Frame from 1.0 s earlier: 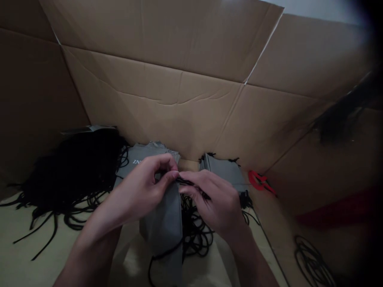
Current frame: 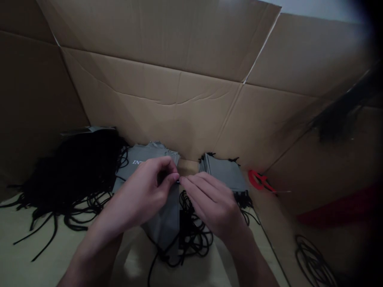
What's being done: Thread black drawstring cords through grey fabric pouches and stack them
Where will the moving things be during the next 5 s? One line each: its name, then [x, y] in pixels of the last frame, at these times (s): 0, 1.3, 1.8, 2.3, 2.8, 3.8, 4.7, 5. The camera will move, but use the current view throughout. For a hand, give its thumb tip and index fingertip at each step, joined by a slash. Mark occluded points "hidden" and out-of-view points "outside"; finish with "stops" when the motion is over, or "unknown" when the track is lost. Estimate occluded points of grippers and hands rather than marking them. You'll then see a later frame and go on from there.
grey INTEX fabric pouch: [164, 223] [151, 201] [168, 223] [146, 187] [215, 177] [209, 211] [205, 201] [195, 189]
black drawstring cord: [168, 247] [191, 197] [190, 190] [202, 182] hidden hidden hidden [145, 186]
left hand: [180, 172]/[177, 182] [185, 175]/[188, 181] [183, 173]/[188, 181] [188, 175]/[197, 180] [229, 212]/[198, 214] [207, 182]/[217, 180] [199, 172]/[205, 179] [191, 169]/[202, 174]
right hand: [186, 188]/[179, 181] [207, 178]/[197, 190] [212, 175]/[199, 186] [201, 176]/[189, 167] [224, 167]/[223, 149] [225, 165]/[226, 172] [222, 174]/[221, 162] [213, 170]/[214, 176]

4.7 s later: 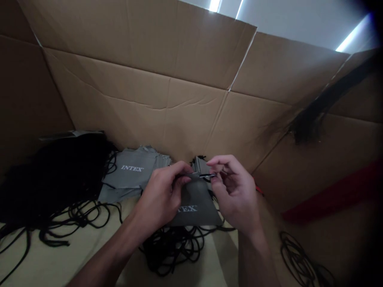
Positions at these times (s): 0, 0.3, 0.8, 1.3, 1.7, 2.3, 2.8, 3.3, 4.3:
grey INTEX fabric pouch: [193, 204] [183, 192] [196, 229] [194, 185] [147, 138] [179, 232] [185, 211] [188, 212] [196, 207]
black drawstring cord: hidden [132, 192] [141, 199] [151, 207] [129, 195] [190, 169] [202, 165] [225, 160] [211, 176]
thin wire threading needle: [206, 175] [208, 179] [210, 186] [140, 128] [92, 114] [150, 142] [180, 157] [189, 171] hidden
left hand: [187, 176]/[192, 182] [180, 173]/[190, 178] [198, 183]/[210, 175] [156, 144]/[154, 148] [124, 130]/[109, 138] [180, 186]/[177, 182] [179, 172]/[179, 175] [185, 178]/[186, 182] [190, 181]/[200, 185]
right hand: [209, 177]/[207, 165] [200, 173]/[201, 179] [203, 179]/[203, 180] [175, 188]/[176, 185] [150, 224]/[146, 223] [188, 167]/[191, 171] [222, 172]/[218, 172] [254, 162]/[240, 169] [206, 178]/[202, 181]

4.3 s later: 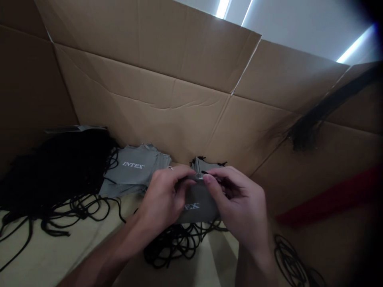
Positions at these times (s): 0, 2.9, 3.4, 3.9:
grey INTEX fabric pouch: [196, 203] [219, 205] [209, 191] [182, 158]
black drawstring cord: [211, 175] [172, 171] [153, 175] [114, 174]
left hand: [191, 178]/[200, 183] [171, 154]/[165, 139] [158, 146]/[152, 129] [127, 124]/[115, 112]

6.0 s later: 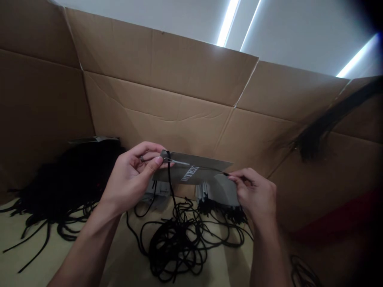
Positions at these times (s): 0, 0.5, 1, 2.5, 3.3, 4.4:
grey INTEX fabric pouch: [197, 171] [201, 172] [184, 186] [202, 227] [203, 227] [159, 205]
black drawstring cord: [171, 182] [173, 186] [186, 188] [214, 189] [213, 188] [217, 193]
thin wire threading needle: [200, 167] [201, 167] [170, 161] [198, 198] [200, 198] hidden
left hand: [169, 155]/[164, 151] [181, 169]/[179, 155] [187, 169]/[191, 177] [208, 211]/[198, 224] [208, 210]/[201, 227] [191, 202]/[197, 203]
right hand: [235, 175]/[230, 178] [229, 177]/[225, 181] [201, 186]/[196, 178] [211, 186]/[204, 186] [207, 187]/[200, 183] [212, 188]/[192, 185]

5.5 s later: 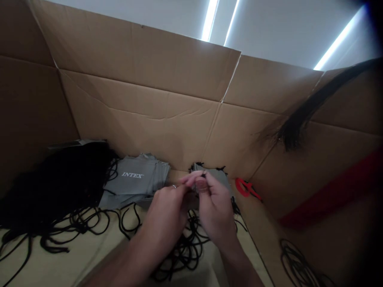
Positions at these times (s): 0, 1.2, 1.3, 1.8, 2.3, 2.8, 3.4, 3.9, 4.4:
left hand: [182, 195]/[192, 198] [186, 187]/[187, 189] [187, 186]/[190, 187] [190, 182]/[188, 185] [190, 184]/[192, 186] [189, 184]/[190, 187] stops
right hand: [201, 172]/[190, 185] [198, 183]/[191, 188] [198, 182]/[191, 186] [204, 182]/[200, 183] [209, 182]/[202, 186] [208, 184]/[201, 189] [208, 184]/[200, 190] [210, 184]/[200, 190] [208, 186]/[196, 191]

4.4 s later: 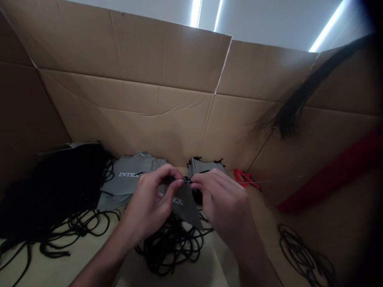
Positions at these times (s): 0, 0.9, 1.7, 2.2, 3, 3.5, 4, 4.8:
grey INTEX fabric pouch: [182, 203] [178, 204] [153, 227] [163, 200] [132, 198] [118, 198] [138, 209] [209, 213]
black drawstring cord: [197, 174] [197, 168] [179, 161] [182, 167] [180, 169] [175, 178] [177, 184] [209, 166]
left hand: [182, 178]/[183, 185] [180, 179]/[179, 188] [173, 178]/[169, 184] [163, 173]/[163, 180] [169, 176]/[173, 183] [165, 175]/[170, 182] [166, 180]/[168, 188] [202, 225]/[200, 228]
right hand: [202, 180]/[191, 186] [197, 180]/[185, 188] [181, 182]/[167, 183] [203, 172]/[201, 161] [190, 179]/[182, 186] [195, 180]/[186, 190] [195, 177]/[187, 189] [201, 172]/[199, 164]

